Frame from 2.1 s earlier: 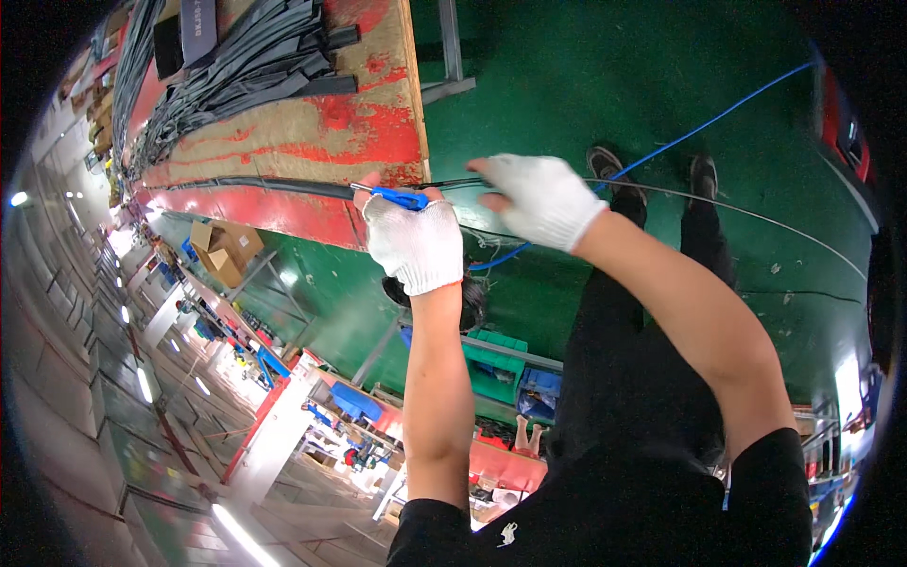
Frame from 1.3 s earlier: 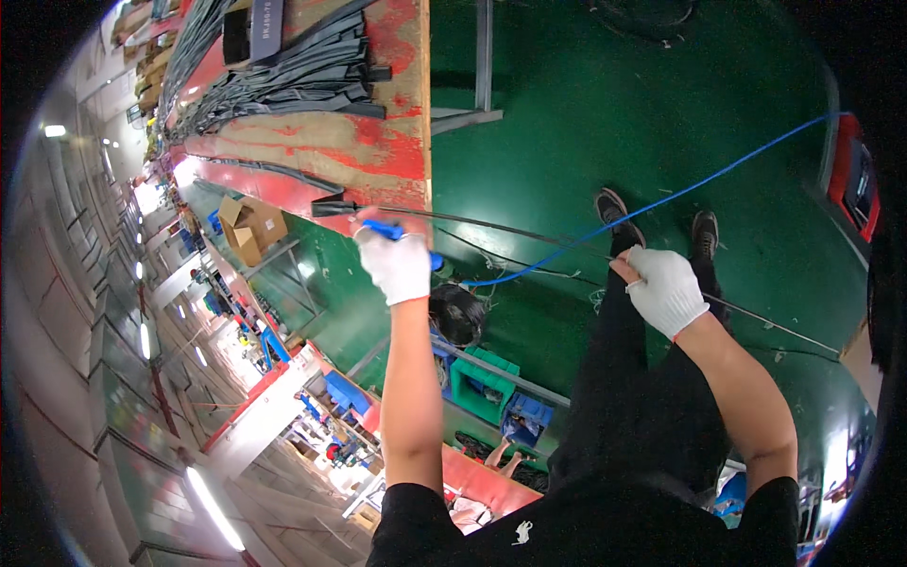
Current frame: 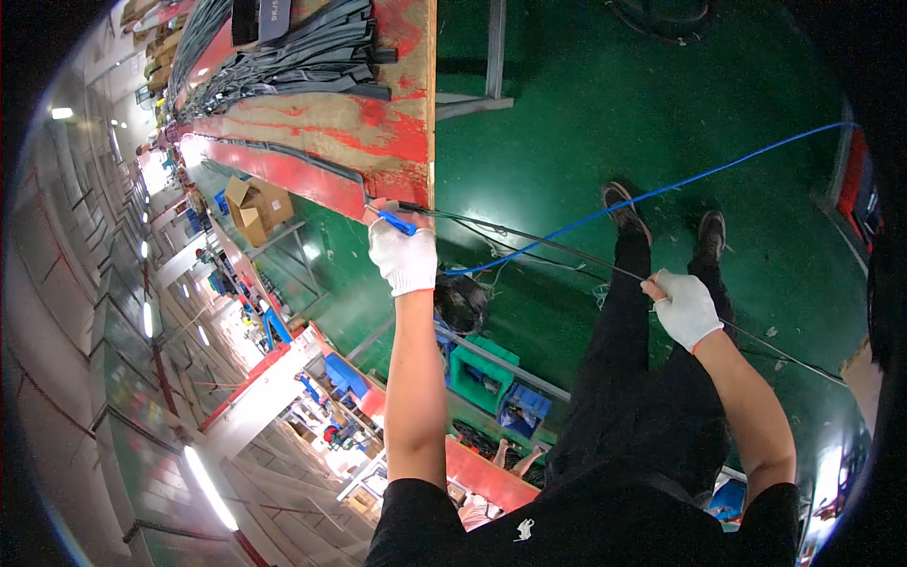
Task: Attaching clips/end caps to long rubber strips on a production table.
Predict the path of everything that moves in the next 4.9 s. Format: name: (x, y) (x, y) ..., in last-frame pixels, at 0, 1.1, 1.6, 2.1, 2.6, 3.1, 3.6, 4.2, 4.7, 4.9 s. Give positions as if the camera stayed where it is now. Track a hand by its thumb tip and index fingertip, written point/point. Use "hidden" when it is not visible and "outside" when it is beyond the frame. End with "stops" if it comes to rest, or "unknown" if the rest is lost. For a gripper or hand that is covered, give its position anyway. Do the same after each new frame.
blue air blow gun with hose: (398, 223) (461, 208) (500, 203) (518, 264) (511, 232) (505, 225) (504, 215) (497, 206) (514, 224) (486, 231)
long black rubber sleeve: (291, 152) (294, 161) (287, 180) (304, 173) (304, 173) (304, 173) (301, 174) (266, 189) (232, 193) (221, 211)
long thin dark cable: (602, 262) (608, 255) (634, 234) (649, 241) (644, 251) (638, 251) (659, 261) (691, 248) (703, 284) (691, 278)
left hand: (414, 222)/(382, 205) (470, 213)/(435, 187) (506, 211)/(472, 190) (529, 265)/(473, 238) (528, 241)/(472, 220) (520, 239)/(459, 218) (514, 225)/(453, 200) (505, 216)/(446, 191) (518, 235)/(464, 213) (487, 240)/(434, 223)
right hand: (648, 283)/(655, 287) (648, 277)/(653, 282) (703, 264)/(706, 265) (721, 290)/(725, 300) (710, 294)/(717, 307) (708, 294)/(715, 309) (705, 293)/(709, 303) (773, 319)/(776, 320) (785, 366)/(786, 367) (795, 373)/(796, 370)

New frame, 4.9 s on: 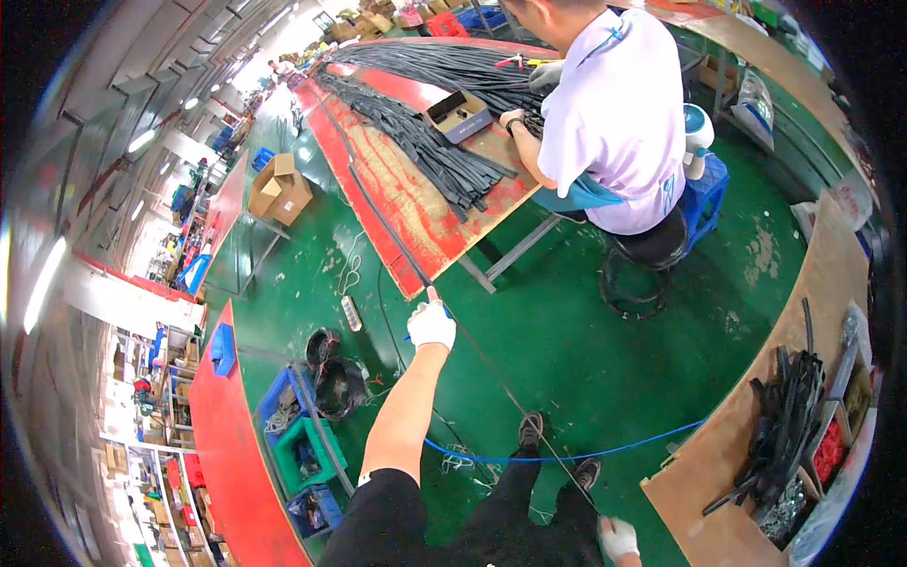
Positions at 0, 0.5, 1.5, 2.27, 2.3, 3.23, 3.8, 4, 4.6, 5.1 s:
blue air blow gun with hose: (446, 312) (463, 333) (476, 342) (453, 329) (465, 322) (459, 332) (459, 328) (460, 333) (459, 336) (473, 336)
long black rubber sleeve: (354, 173) (368, 184) (369, 183) (360, 182) (374, 173) (367, 173) (364, 174) (364, 176) (359, 179) (330, 170)
long thin dark cable: (536, 428) (547, 457) (553, 455) (546, 466) (554, 462) (526, 427) (518, 421) (539, 467) (511, 415) (520, 395)
left hand: (443, 316)/(427, 288) (459, 338)/(446, 308) (470, 349)/(458, 317) (461, 332)/(450, 309) (463, 328)/(452, 305) (459, 337)/(447, 314) (451, 332)/(441, 308) (458, 337)/(448, 313) (454, 339)/(445, 313) (465, 339)/(459, 314)
right hand: (602, 520)/(604, 526) (606, 550)/(608, 550) (614, 558)/(610, 559) (597, 536)/(594, 541) (605, 546)/(600, 551) (570, 493)/(570, 496) (554, 489)/(553, 492) outside/(597, 565) (544, 476)/(547, 484) (538, 430)/(542, 440)

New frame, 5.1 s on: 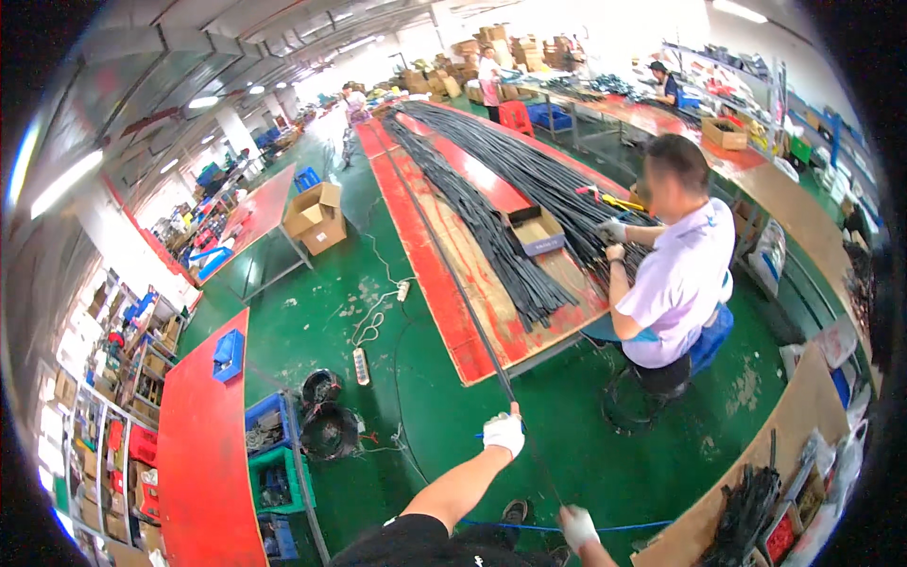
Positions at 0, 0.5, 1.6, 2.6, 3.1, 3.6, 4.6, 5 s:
blue air blow gun with hose: (520, 425) (521, 415) (511, 391) (512, 371) (509, 362) stops
long black rubber sleeve: (437, 241) (433, 229) (432, 212) (423, 214) (430, 208) stops
long thin dark cable: (548, 479) (541, 455) (523, 403) (519, 367) (513, 356) stops
left hand: (514, 426)/(512, 404) (516, 421)/(516, 393) (508, 396)/(505, 369) (507, 375)/(508, 352) (505, 366)/(504, 343) stops
right hand: (560, 508)/(558, 517) (548, 475)/(543, 485) (524, 412)/(521, 419) (515, 366)/(514, 371) (509, 356)/(510, 361) stops

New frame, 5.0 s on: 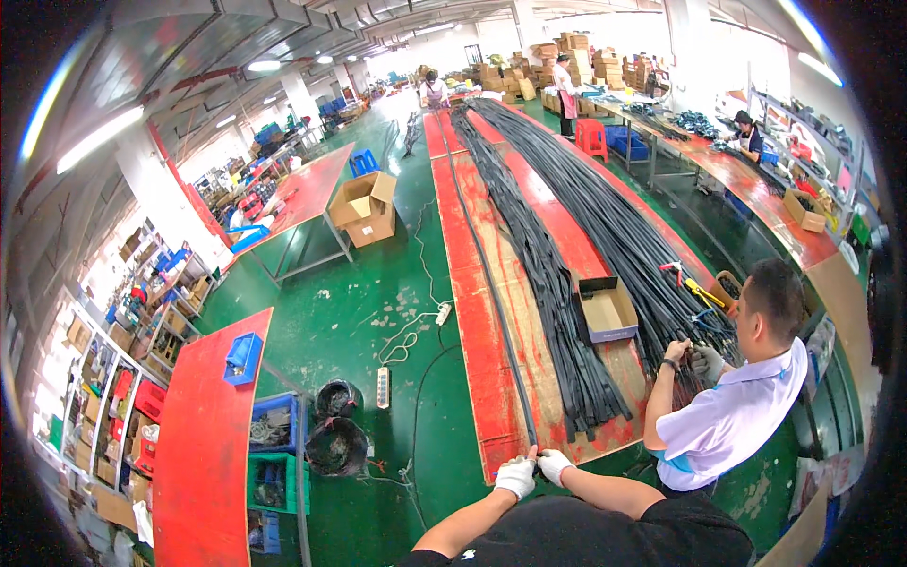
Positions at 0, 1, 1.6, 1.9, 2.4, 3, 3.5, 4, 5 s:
long black rubber sleeve: (485, 265) (489, 267) (488, 267) (490, 266) (488, 267) (487, 263) (495, 254) (495, 264) (493, 290)

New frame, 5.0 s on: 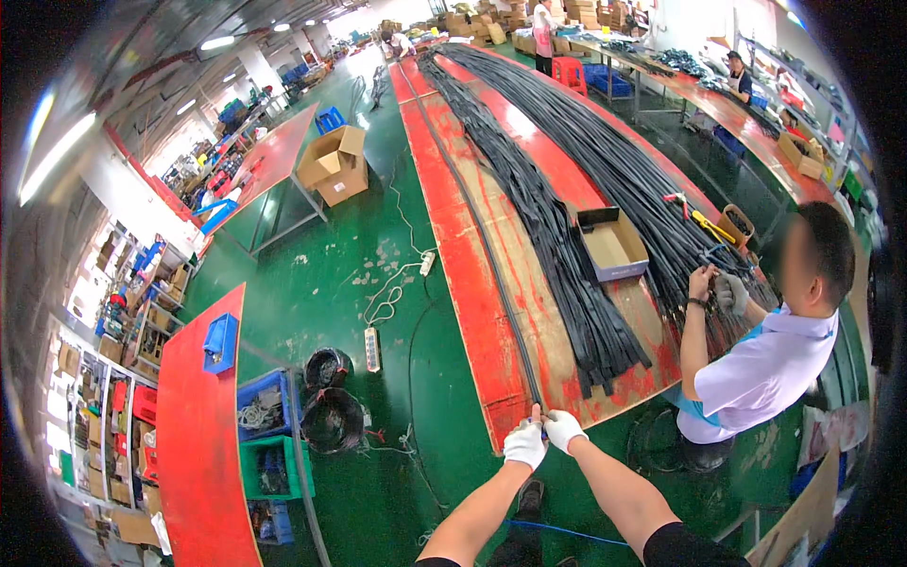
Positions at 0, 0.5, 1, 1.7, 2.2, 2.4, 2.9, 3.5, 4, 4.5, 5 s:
long black rubber sleeve: (478, 230) (481, 228) (478, 227) (501, 225) (486, 232) (485, 233) (485, 229) (481, 231) (479, 227) (477, 223) (489, 224)
long thin dark cable: (544, 420) (551, 453) (540, 437) (560, 450) (546, 461) (547, 459) (548, 453) (547, 457) (547, 443) (548, 459) (550, 440)
right hand: (543, 419)/(545, 422) (549, 458)/(551, 461) (539, 438)/(542, 438) (564, 446)/(554, 451) (550, 469)/(543, 478) (549, 466)/(543, 474) (550, 456)/(542, 465) (549, 458)/(543, 466) (548, 444)/(541, 453) (551, 464)/(545, 471) (550, 443)/(544, 450)

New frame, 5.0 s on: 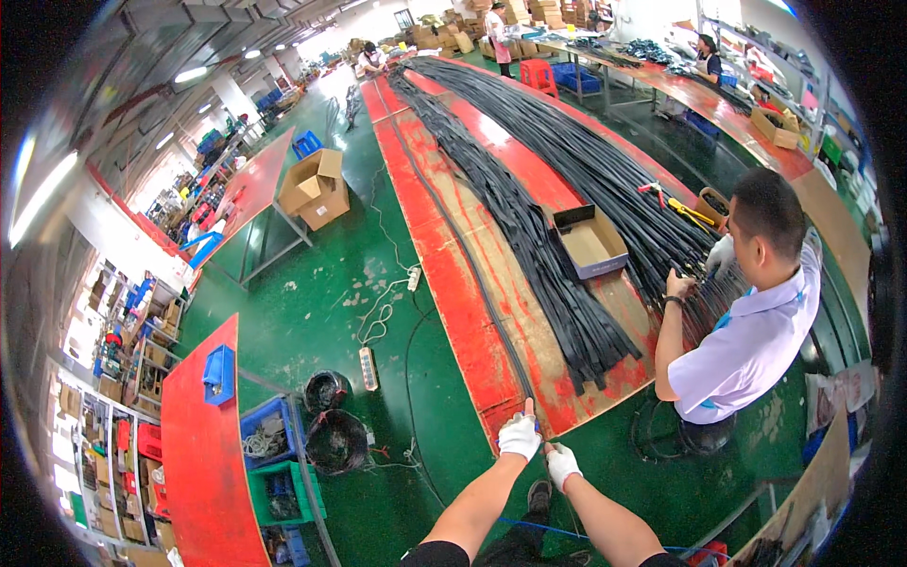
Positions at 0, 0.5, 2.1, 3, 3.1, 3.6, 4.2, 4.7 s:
blue air blow gun with hose: (537, 425) (534, 428) (532, 408) (520, 412) (538, 402) (516, 401) (518, 411) (504, 409)
long black rubber sleeve: (462, 238) (457, 243) (458, 243) (452, 256) (479, 243) (469, 269) (483, 287) (495, 302)
long thin dark cable: (546, 441) (544, 444) (540, 417) (534, 446) (546, 418) (551, 491) (529, 445) outside
left hand: (533, 431)/(527, 400) (530, 433)/(523, 403) (529, 412)/(517, 385) (518, 416)/(507, 387) (534, 406)/(525, 377) (513, 407)/(506, 383) (515, 411)/(509, 394) (506, 412)/(500, 393)
right hand: (545, 443)/(541, 451) (544, 444)/(540, 452) (537, 417)/(534, 421) (543, 454)/(535, 465) (546, 421)/(541, 428) outside (532, 447)/(524, 453) outside

